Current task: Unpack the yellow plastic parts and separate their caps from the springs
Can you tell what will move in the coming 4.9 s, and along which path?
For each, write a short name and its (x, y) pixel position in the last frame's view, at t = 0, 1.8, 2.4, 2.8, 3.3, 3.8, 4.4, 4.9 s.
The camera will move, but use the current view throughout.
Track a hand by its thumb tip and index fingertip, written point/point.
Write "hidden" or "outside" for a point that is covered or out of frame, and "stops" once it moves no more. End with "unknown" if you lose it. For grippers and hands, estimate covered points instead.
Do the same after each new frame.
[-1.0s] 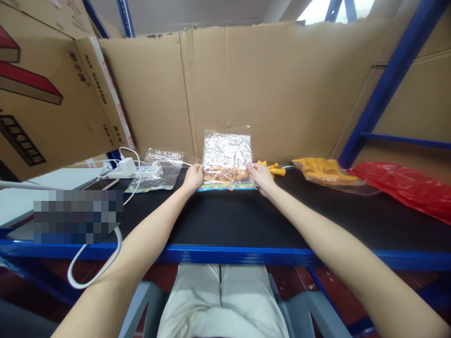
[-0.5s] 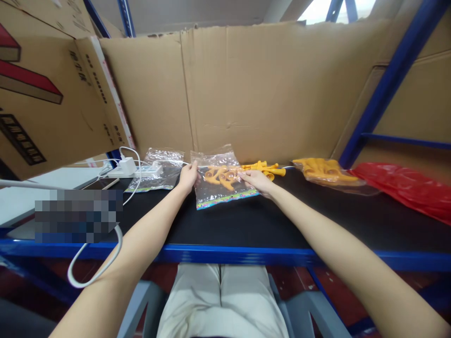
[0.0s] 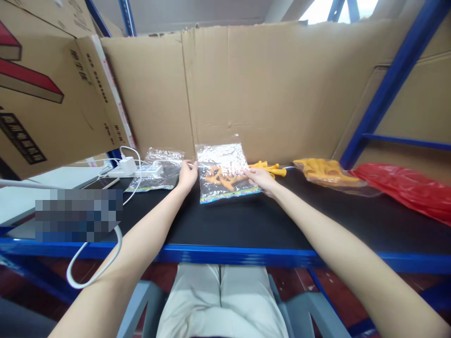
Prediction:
clear plastic bag with colorful header: (225, 173) (160, 166) (157, 168) (158, 166) (163, 165) (158, 166) (153, 164) (154, 167)
left hand: (197, 163)/(195, 162) (172, 184)/(172, 176) (178, 182)/(184, 181) (174, 180)/(180, 177) (172, 185)/(180, 181) (175, 184)/(174, 184) (178, 177)/(174, 176) (184, 177)/(178, 176)
right hand: (242, 169)/(244, 177) (239, 178)/(237, 175) (239, 179)/(236, 177) (239, 179)/(237, 177) (240, 180)/(237, 178) (238, 180)/(236, 178) (236, 183)/(235, 183) (285, 162)/(287, 158)

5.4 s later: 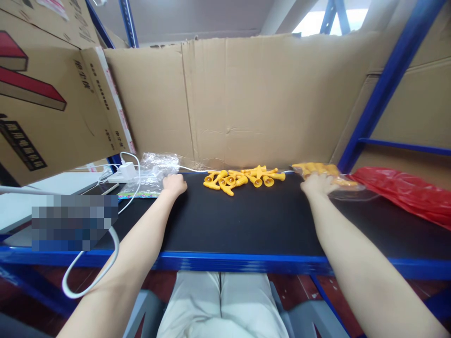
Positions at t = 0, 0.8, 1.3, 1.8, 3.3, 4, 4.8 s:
clear plastic bag with colorful header: (321, 174) (318, 173) (315, 172) (314, 174) (225, 178) (243, 171) (242, 163)
left hand: (185, 181)/(180, 181) (185, 181)/(182, 182) (186, 182)/(184, 182) (189, 180)/(187, 181) (227, 176)/(220, 163) (227, 162)/(221, 165) (228, 160)/(226, 160)

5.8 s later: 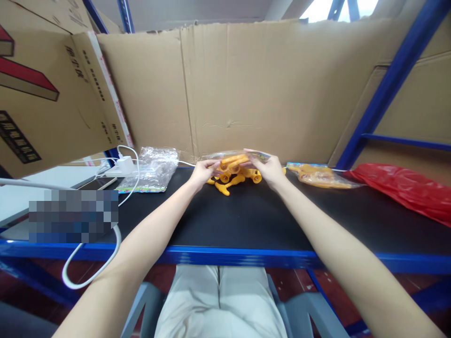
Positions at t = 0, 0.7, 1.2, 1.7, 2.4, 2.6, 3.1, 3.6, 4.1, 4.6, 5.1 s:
clear plastic bag with colorful header: (235, 161) (233, 149) (231, 135) (226, 123) (247, 122) (245, 132) (245, 149) (240, 151) (222, 168) (234, 168) (236, 166)
bunch of yellow plastic parts: hidden (234, 159) (233, 180) (233, 180) (238, 188) (237, 184) stops
left hand: (222, 163)/(224, 162) (223, 149)/(221, 152) (218, 134)/(213, 138) (204, 120)/(205, 114) (237, 212)/(240, 187) (237, 202)/(239, 186) (227, 189)/(224, 186) (222, 177)/(220, 178) (202, 158)/(203, 165) (212, 171)/(215, 165) (210, 160)/(216, 170)
right hand: (248, 156)/(244, 152) (244, 139)/(246, 144) (244, 113)/(245, 112) (251, 89)/(247, 97) (280, 97)/(271, 98) (277, 117)/(267, 112) (267, 138)/(262, 137) (261, 142)/(258, 142) (248, 173)/(239, 169) (254, 158)/(259, 157) (251, 162)/(254, 160)

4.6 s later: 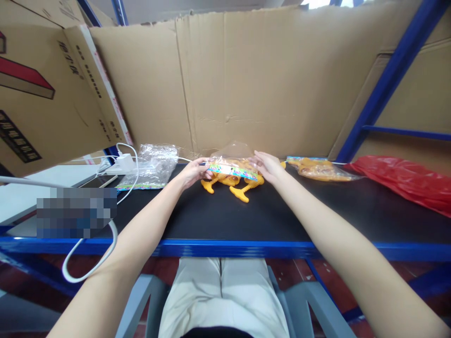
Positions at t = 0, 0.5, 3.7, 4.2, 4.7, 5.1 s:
clear plastic bag with colorful header: (233, 163) (235, 161) (231, 149) (223, 151) (216, 162) (222, 172)
left hand: (212, 166)/(214, 161) (209, 155)/(215, 165) (201, 151)/(201, 161) (195, 150)/(195, 161) (192, 150)/(193, 158) (199, 154)/(199, 161)
right hand: (253, 153)/(258, 152) (251, 157)/(253, 155) (250, 147)/(249, 155) (245, 153)/(245, 164) (238, 156)/(238, 162) (245, 155)/(246, 162)

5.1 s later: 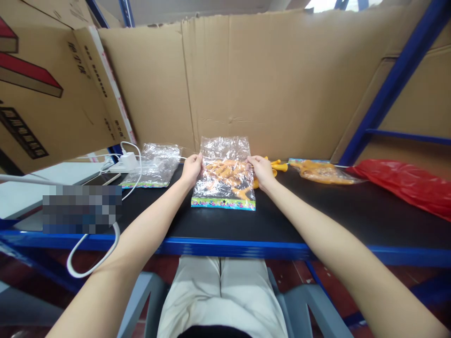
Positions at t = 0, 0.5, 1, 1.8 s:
clear plastic bag with colorful header: (224, 173) (227, 179) (227, 174) (246, 152)
left hand: (202, 154)/(201, 161) (209, 154)/(202, 164) (203, 152)/(202, 149) (221, 173)/(242, 166)
right hand: (247, 156)/(248, 163) (246, 154)/(249, 164) (251, 153)/(248, 156) (276, 149)/(272, 148)

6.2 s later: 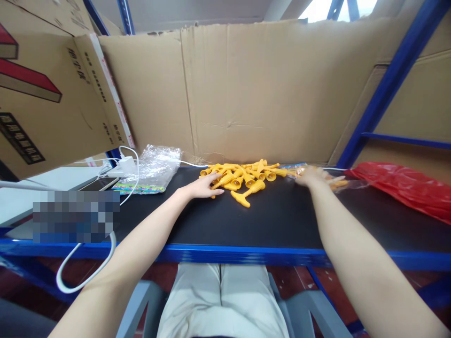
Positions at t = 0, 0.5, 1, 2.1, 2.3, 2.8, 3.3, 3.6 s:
clear bag of yellow parts: hidden (328, 182) (329, 182) (265, 157) (240, 168) (237, 173) (233, 170) (235, 168)
left hand: (224, 193)/(222, 174) (214, 203)/(220, 176) (217, 198)/(221, 180) (223, 188)/(221, 179) (218, 178)/(213, 160) (218, 175)/(224, 166) (212, 167)/(214, 170) (216, 170)/(216, 169)

